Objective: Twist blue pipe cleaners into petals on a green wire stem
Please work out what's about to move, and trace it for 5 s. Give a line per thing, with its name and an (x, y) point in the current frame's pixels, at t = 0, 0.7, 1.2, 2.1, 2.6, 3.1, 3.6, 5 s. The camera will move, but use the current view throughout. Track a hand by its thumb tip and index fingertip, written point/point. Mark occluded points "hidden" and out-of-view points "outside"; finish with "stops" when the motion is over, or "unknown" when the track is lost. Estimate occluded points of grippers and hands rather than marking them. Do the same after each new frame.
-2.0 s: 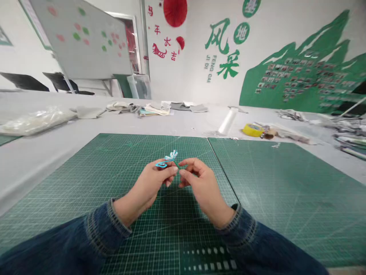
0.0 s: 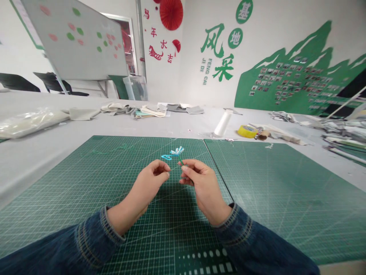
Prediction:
blue pipe-cleaner flower on green wire stem: (177, 155) (167, 162) (167, 164) (167, 163) (168, 161) (172, 159) (178, 157) (170, 162)
left hand: (171, 173)/(171, 171) (177, 171)/(171, 170) (176, 170)/(171, 171) (175, 170)/(172, 172) (176, 169)/(172, 170) (177, 170)/(174, 171) (168, 160)/(168, 170) (179, 171)/(177, 169)
right hand: (182, 166)/(181, 163) (178, 172)/(174, 170) (177, 172)/(175, 175) (177, 173)/(177, 177) (176, 175)/(180, 173) (177, 173)/(179, 169) (182, 170)/(183, 164) (177, 179)/(180, 175)

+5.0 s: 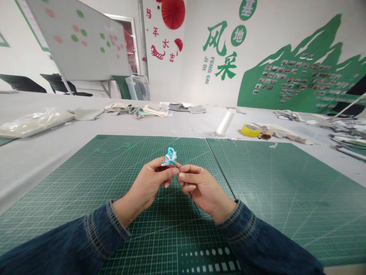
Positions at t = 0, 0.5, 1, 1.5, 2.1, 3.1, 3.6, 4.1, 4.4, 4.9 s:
blue pipe-cleaner flower on green wire stem: (172, 160) (170, 160) (172, 160) (173, 160) (177, 161) (174, 157) (172, 157) (174, 155) (177, 154) (174, 156)
left hand: (181, 169)/(179, 167) (178, 168)/(179, 167) (179, 169)/(179, 168) (179, 170)/(179, 169) (182, 171)/(179, 169) (179, 168)/(177, 167) (177, 165)/(173, 168) (176, 166)/(175, 164) (172, 165)/(170, 168) (176, 171)/(181, 161)
right hand: (179, 177)/(182, 173) (176, 174)/(179, 173) (181, 167)/(181, 173) (182, 166)/(182, 173) (185, 167)/(185, 174) (184, 165)/(182, 164) (179, 170)/(179, 168) (180, 169)/(180, 167) (184, 166)/(183, 164) (183, 170)/(179, 170)

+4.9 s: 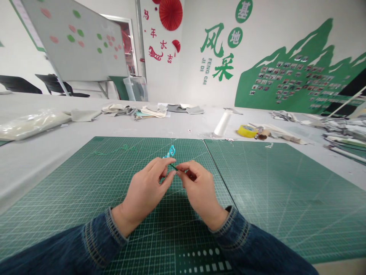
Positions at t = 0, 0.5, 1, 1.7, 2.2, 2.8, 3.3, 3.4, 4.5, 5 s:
blue pipe-cleaner flower on green wire stem: (171, 157) (172, 157) (171, 157) (173, 158) (180, 153) (173, 157) (174, 156) (173, 157) (167, 162) (174, 157)
left hand: (173, 173)/(178, 163) (177, 170)/(174, 168) (172, 168)/(169, 171) (169, 170)/(173, 174) (161, 163)/(160, 163) (176, 170)/(176, 169) (174, 172)/(174, 176) (173, 172)/(173, 177) (171, 170)/(169, 173) (172, 171)/(172, 174)
right hand: (180, 172)/(176, 171) (182, 170)/(178, 170) (182, 171)/(177, 170) (181, 171)/(177, 167) (188, 165)/(184, 161) (187, 168)/(178, 165) (188, 167)/(179, 165) (188, 167)/(179, 165) (177, 171)/(177, 169) (183, 169)/(179, 166)

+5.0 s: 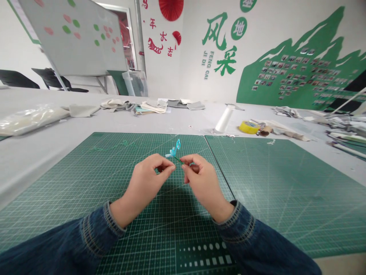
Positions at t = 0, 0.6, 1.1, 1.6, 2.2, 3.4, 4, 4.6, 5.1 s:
blue pipe-cleaner flower on green wire stem: (174, 153) (162, 180) (168, 159) (172, 155) (172, 155) (159, 174) (173, 155) (175, 153) (170, 157)
left hand: (173, 167)/(172, 170) (171, 170)/(169, 175) (175, 167)/(174, 168) (175, 166)/(173, 171) (174, 167)/(173, 172) (166, 177)/(167, 176) (177, 168)/(175, 168) (175, 166)/(174, 164) (177, 167)/(175, 163)
right hand: (184, 166)/(180, 162) (175, 175)/(171, 178) (180, 167)/(177, 160) (183, 165)/(177, 163) (184, 165)/(176, 163) (172, 176)/(171, 176) (179, 167)/(177, 162) (181, 166)/(180, 162) (177, 170)/(175, 165)

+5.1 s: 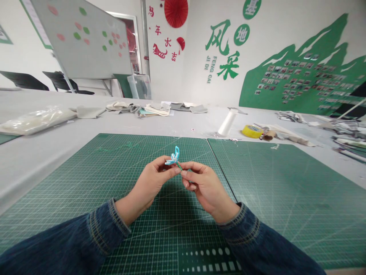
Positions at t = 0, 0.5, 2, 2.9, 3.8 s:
blue pipe-cleaner flower on green wire stem: (175, 159) (172, 162) (180, 156) (177, 160) (165, 179)
left hand: (181, 169)/(180, 165) (180, 170)/(177, 166) (182, 171)/(180, 166) (182, 170)/(184, 162) (176, 157)/(179, 152)
right hand: (182, 172)/(179, 167) (180, 172)/(177, 172) (184, 168)/(183, 165) (183, 170)/(182, 171) (176, 183)/(174, 183)

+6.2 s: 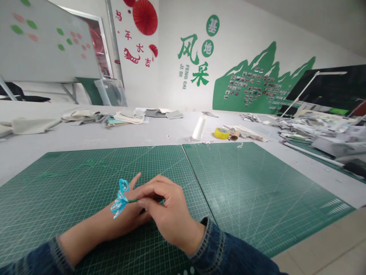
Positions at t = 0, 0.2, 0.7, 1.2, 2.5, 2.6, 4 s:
blue pipe-cleaner flower on green wire stem: (122, 199) (121, 199) (119, 197) (120, 197) (108, 221) (101, 245) (177, 152)
left hand: (154, 213)/(166, 197) (158, 213)/(171, 199) (135, 183)/(144, 176) (68, 173)/(70, 174) (133, 193)/(131, 196) (127, 181)/(133, 182) (95, 206)/(104, 198)
right hand: (139, 202)/(133, 200) (139, 202)/(131, 201) (135, 199)/(129, 202) (136, 198)/(130, 203) (121, 224)/(123, 220) (116, 241)/(117, 236) (173, 163)/(176, 161)

